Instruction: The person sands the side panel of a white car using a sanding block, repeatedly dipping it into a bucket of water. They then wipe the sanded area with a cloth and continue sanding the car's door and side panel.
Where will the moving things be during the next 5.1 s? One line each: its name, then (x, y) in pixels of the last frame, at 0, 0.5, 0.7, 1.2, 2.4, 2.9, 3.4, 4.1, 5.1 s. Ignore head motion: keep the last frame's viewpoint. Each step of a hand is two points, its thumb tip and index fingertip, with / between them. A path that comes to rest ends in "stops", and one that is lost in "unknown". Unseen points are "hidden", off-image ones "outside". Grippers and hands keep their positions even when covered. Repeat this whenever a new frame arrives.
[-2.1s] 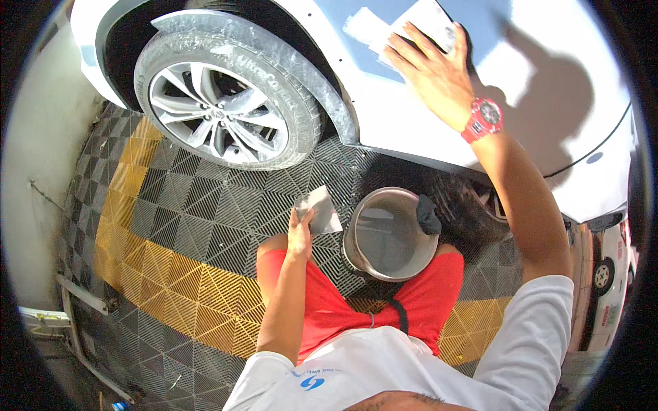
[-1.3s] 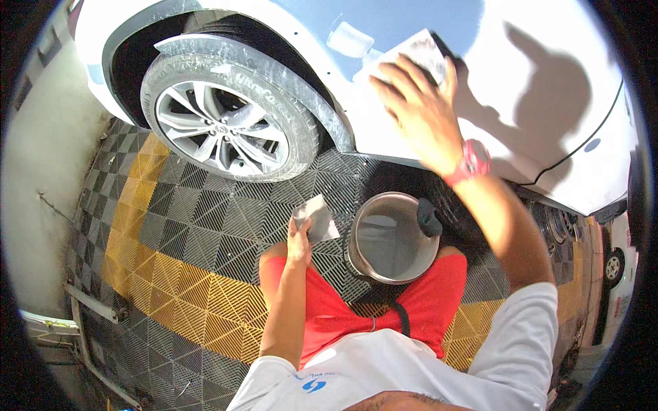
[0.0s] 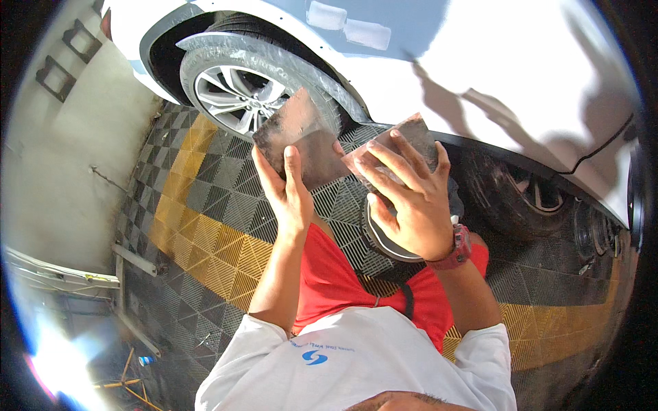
metal putty spreader with filler along its edge: (392, 152) (385, 64) outside outside outside outside outside outside (323, 97)
metal putty spreader with a patch of pink filler: (300, 142) (319, 178) (348, 200) (348, 197) (348, 197) (351, 196) (351, 196) (350, 199) (264, 123)
left hand: (290, 149)/(259, 136) (309, 180)/(303, 168) (343, 196)/(338, 186) (341, 193)/(333, 189) (341, 194)/(334, 184) (345, 192)/(337, 184) (345, 193)/(336, 186) (345, 195)/(337, 187) (257, 133)/(245, 123)
right hand: (379, 197)/(363, 162) (355, 89)/(344, 54) (319, 22)/outside (329, 5)/outside outside outside outside outside (326, 142)/(297, 117)

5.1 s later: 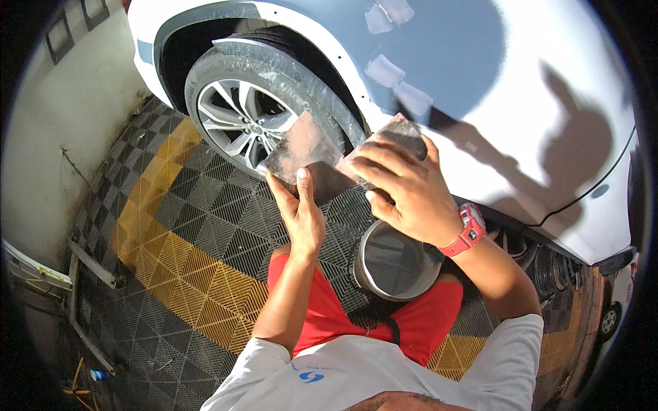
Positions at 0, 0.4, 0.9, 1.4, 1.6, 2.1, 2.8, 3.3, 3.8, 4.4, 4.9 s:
metal putty spreader with filler along its edge: (383, 153) (417, 35) outside outside outside outside (438, 18) (423, 7) outside (401, 197) (391, 269)
metal putty spreader with a patch of pink filler: (306, 160) (318, 207) (342, 238) (344, 236) (343, 237) (343, 237) (344, 239) (341, 239) (341, 240) (329, 237) (319, 260)
left hand: (300, 170)/(281, 154) (307, 209)/(303, 199) (337, 235)/(324, 233) (338, 234)/(335, 228) (337, 233)/(333, 226) (337, 233)/(331, 228) (338, 236)/(330, 231) (335, 236)/(325, 230) (336, 237)/(324, 231) (323, 236)/(316, 228) (315, 262)/(312, 248)
right hand: (375, 194)/(356, 166) (403, 74)/(383, 48) outside outside outside outside (431, 46)/(412, 21) outside (402, 19)/(390, 2) (400, 223)/(393, 193) (378, 291)/(373, 274)

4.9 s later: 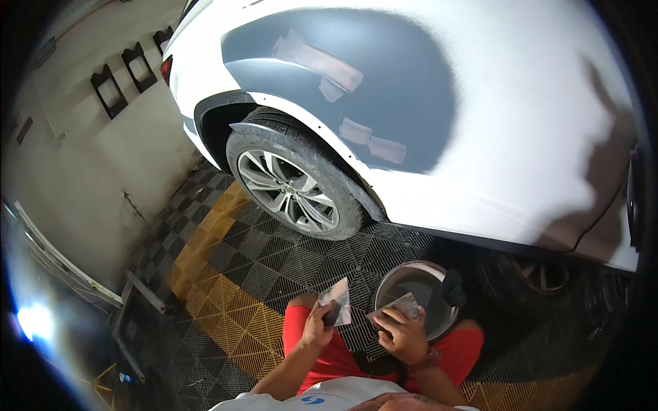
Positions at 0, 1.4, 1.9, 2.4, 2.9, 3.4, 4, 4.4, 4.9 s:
metal putty spreader with filler along its edge: (395, 313) (300, 38) (312, 216) (295, 256) (322, 220) (316, 183) (296, 93) (284, 42) (273, 63)
metal putty spreader with a patch of pink filler: (334, 303) (330, 294) (291, 249) (293, 244) (274, 232) (288, 247) (367, 283) (365, 283) (362, 283)
left hand: (329, 304)/(329, 293) (323, 292)/(331, 285) (280, 253)/(278, 244) (286, 250)/(284, 240) (266, 243)/(248, 240) (280, 252)/(277, 246) (360, 280)/(360, 275) (357, 280)/(359, 275) (354, 280)/(355, 272)
right hand: (381, 334)/(376, 317) (300, 66)/(285, 58) (309, 248)/(296, 231) (303, 288)/(284, 266) (321, 257)/(299, 238) (319, 223)/(300, 209) (275, 69)/(272, 62) (299, 73)/(290, 63) (283, 71)/(280, 65)

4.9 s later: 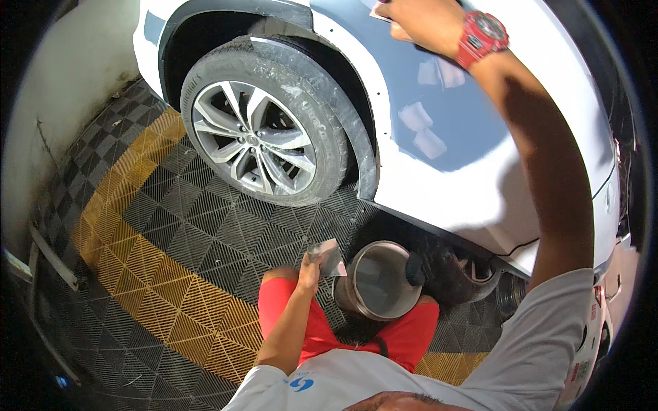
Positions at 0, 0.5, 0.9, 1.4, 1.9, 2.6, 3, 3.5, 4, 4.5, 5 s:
metal putty spreader with filler along its edge: (389, 8) (462, 166) (399, 304) (399, 289) (393, 303) (415, 282) (459, 253) (477, 125) (491, 122) (477, 112) (469, 153)
metal putty spreader with a patch of pink filler: (327, 259) (325, 258) (346, 297) (367, 299) (362, 279) (312, 258) (308, 256) (311, 249) stops
left hand: (321, 255)/(317, 246) (319, 256)/(316, 247) (349, 290)/(339, 275) (366, 301)/(357, 277) (364, 291)/(350, 273) (316, 258)/(286, 244) (303, 253)/(301, 245) (304, 247)/(302, 240) stops
right hand: (396, 24)/(394, 16) (462, 195)/(457, 150) (409, 306)/(401, 295) (397, 305)/(395, 289) (392, 320)/(391, 309) (410, 293)/(411, 276) (482, 258)/(468, 241) (453, 139)/(459, 119) (465, 129)/(471, 110) (456, 122)/(459, 103) (447, 163)/(452, 144)

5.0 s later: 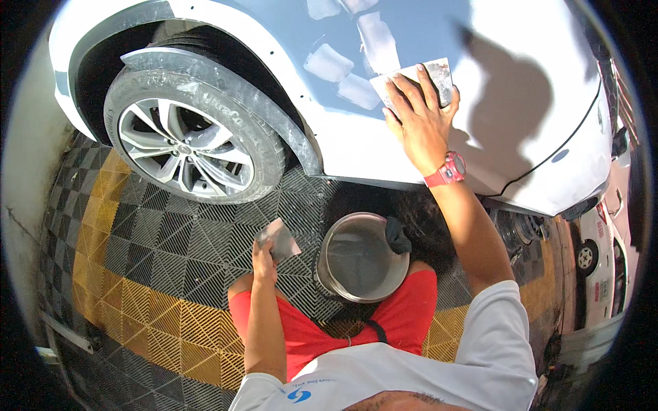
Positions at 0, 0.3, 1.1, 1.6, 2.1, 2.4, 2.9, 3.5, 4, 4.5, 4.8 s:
metal putty spreader with filler along its edge: (414, 87) (422, 15) (421, 100) (409, 49) (418, 100) (400, 220) (368, 278) (365, 270) (366, 272) (369, 278) (446, 206)
metal putty spreader with a patch of pink filler: (278, 240) (277, 239) (276, 240) (277, 241) (274, 242) (279, 247) (294, 257) (281, 278) (290, 285) (273, 269) (267, 258)
left hand: (268, 239)/(262, 234) (267, 239)/(262, 233) (268, 238)/(264, 232) (265, 240)/(262, 235) (261, 241)/(258, 235) (273, 248)/(264, 240) (293, 262)/(267, 256) (279, 280)/(255, 269) (290, 280)/(260, 274) (269, 277)/(240, 272) (259, 260)/(253, 251)
right hand: (389, 108)/(388, 82) (389, 40)/(383, 12) (398, 117)/(397, 95) (384, 76)/(379, 50) (396, 128)/(393, 105) (387, 245)/(389, 219) (362, 309)/(353, 294) (360, 289)/(354, 274) (364, 287)/(357, 271) (365, 299)/(355, 282) (442, 218)/(438, 194)

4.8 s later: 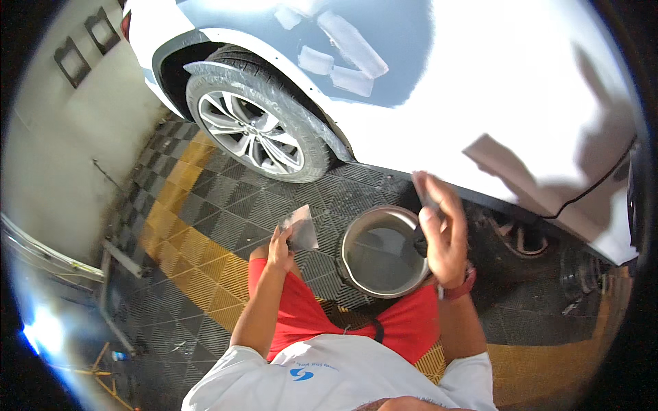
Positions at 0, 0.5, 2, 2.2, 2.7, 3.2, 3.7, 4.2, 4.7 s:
metal putty spreader with filler along its edge: (428, 197) outside outside outside outside (420, 21) outside (420, 3) (412, 15)
metal putty spreader with a patch of pink filler: (298, 229) (327, 224) stops
left hand: (288, 228)/(289, 221) (316, 220)/(315, 214) (315, 218)/(309, 216) (312, 218)/(308, 217) (313, 217)/(309, 216) (312, 217)/(307, 218) (310, 219)/(305, 219) stops
right hand: (421, 210)/(419, 182) (361, 29)/(343, 10) (373, 8)/outside (401, 26)/(375, 2) outside (414, 54)/(393, 25) (376, 23)/(356, 2) (413, 42)/(387, 13) (406, 53)/(382, 29)

